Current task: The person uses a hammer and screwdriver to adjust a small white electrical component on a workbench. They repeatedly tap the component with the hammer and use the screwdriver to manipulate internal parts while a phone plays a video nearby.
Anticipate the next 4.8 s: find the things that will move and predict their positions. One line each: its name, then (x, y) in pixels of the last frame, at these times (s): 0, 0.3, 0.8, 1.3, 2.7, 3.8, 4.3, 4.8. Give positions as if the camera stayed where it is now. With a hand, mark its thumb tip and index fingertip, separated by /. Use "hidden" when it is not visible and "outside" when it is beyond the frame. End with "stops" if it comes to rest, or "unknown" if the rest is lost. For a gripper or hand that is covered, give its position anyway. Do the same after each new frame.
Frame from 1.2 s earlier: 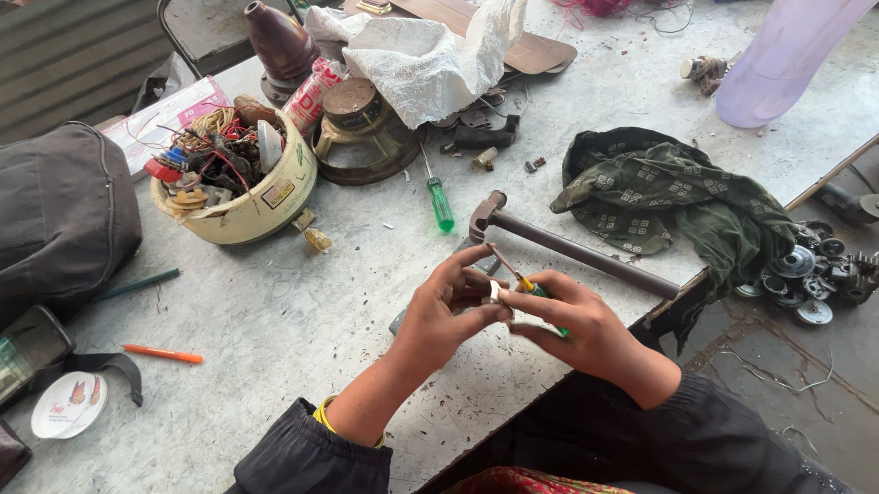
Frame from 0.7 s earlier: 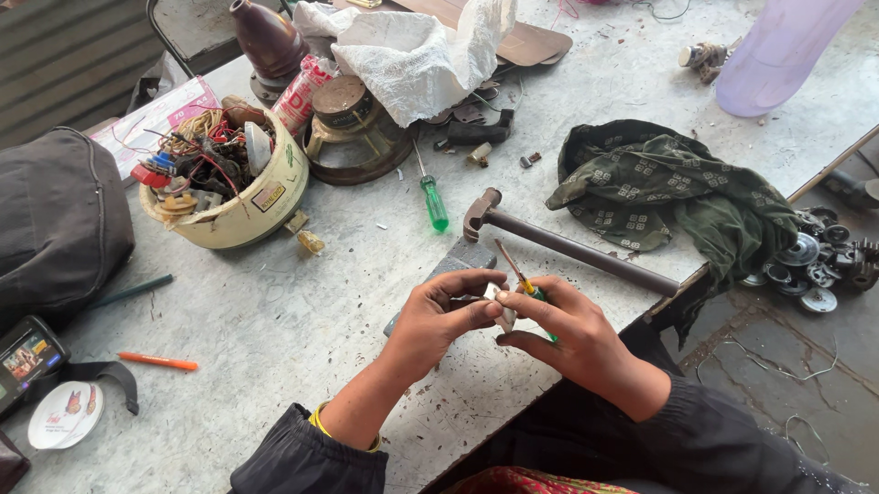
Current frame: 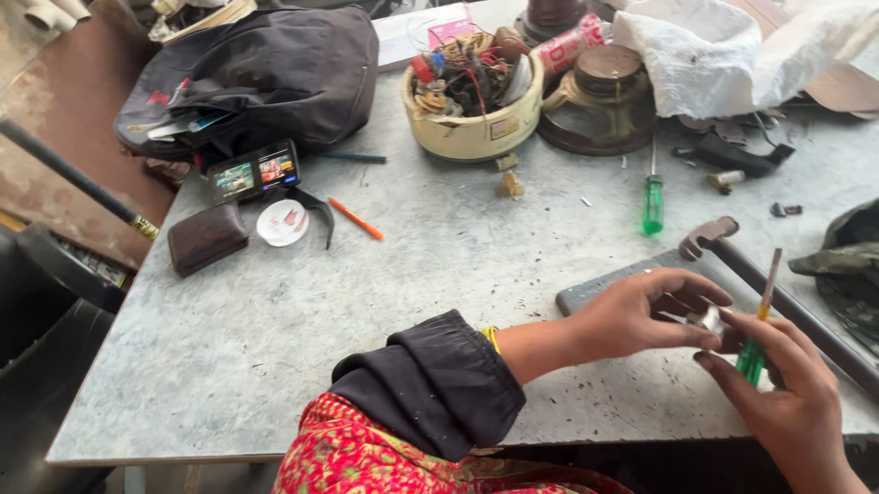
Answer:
small white electrical component: (709, 322) (694, 311) (649, 284) (634, 276) (630, 276) (635, 272) (631, 277) (661, 364)
green screwdriver with yellow collar: (758, 333) (744, 309) (736, 321) (704, 329) (724, 305) (690, 266) (684, 272) (727, 271)
left hand: (709, 342)/(719, 305) (686, 332)/(690, 296) (626, 293)/(650, 268) (624, 294)/(634, 267) (621, 294)/(632, 264) (627, 294)/(639, 264) (655, 307)/(659, 249) (689, 311)/(700, 247)
right hand: (706, 363)/(726, 314) (695, 341)/(709, 301) (726, 344)/(753, 295) (700, 341)/(707, 301) (750, 326)/(776, 311) (690, 254)/(690, 257) (681, 259)/(688, 239) (717, 279)/(721, 274)

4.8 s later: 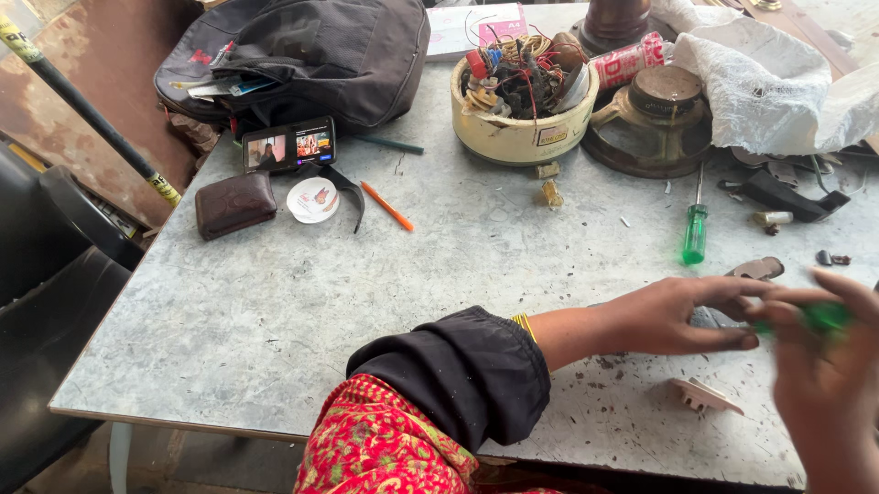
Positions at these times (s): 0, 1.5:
small white electrical component: (706, 395) (696, 320)
green screwdriver with yellow collar: (797, 318) (847, 394)
left hand: (751, 349)/(775, 288) (708, 345)/(725, 296)
right hand: (782, 325)/(789, 320) (848, 410)/(825, 398)

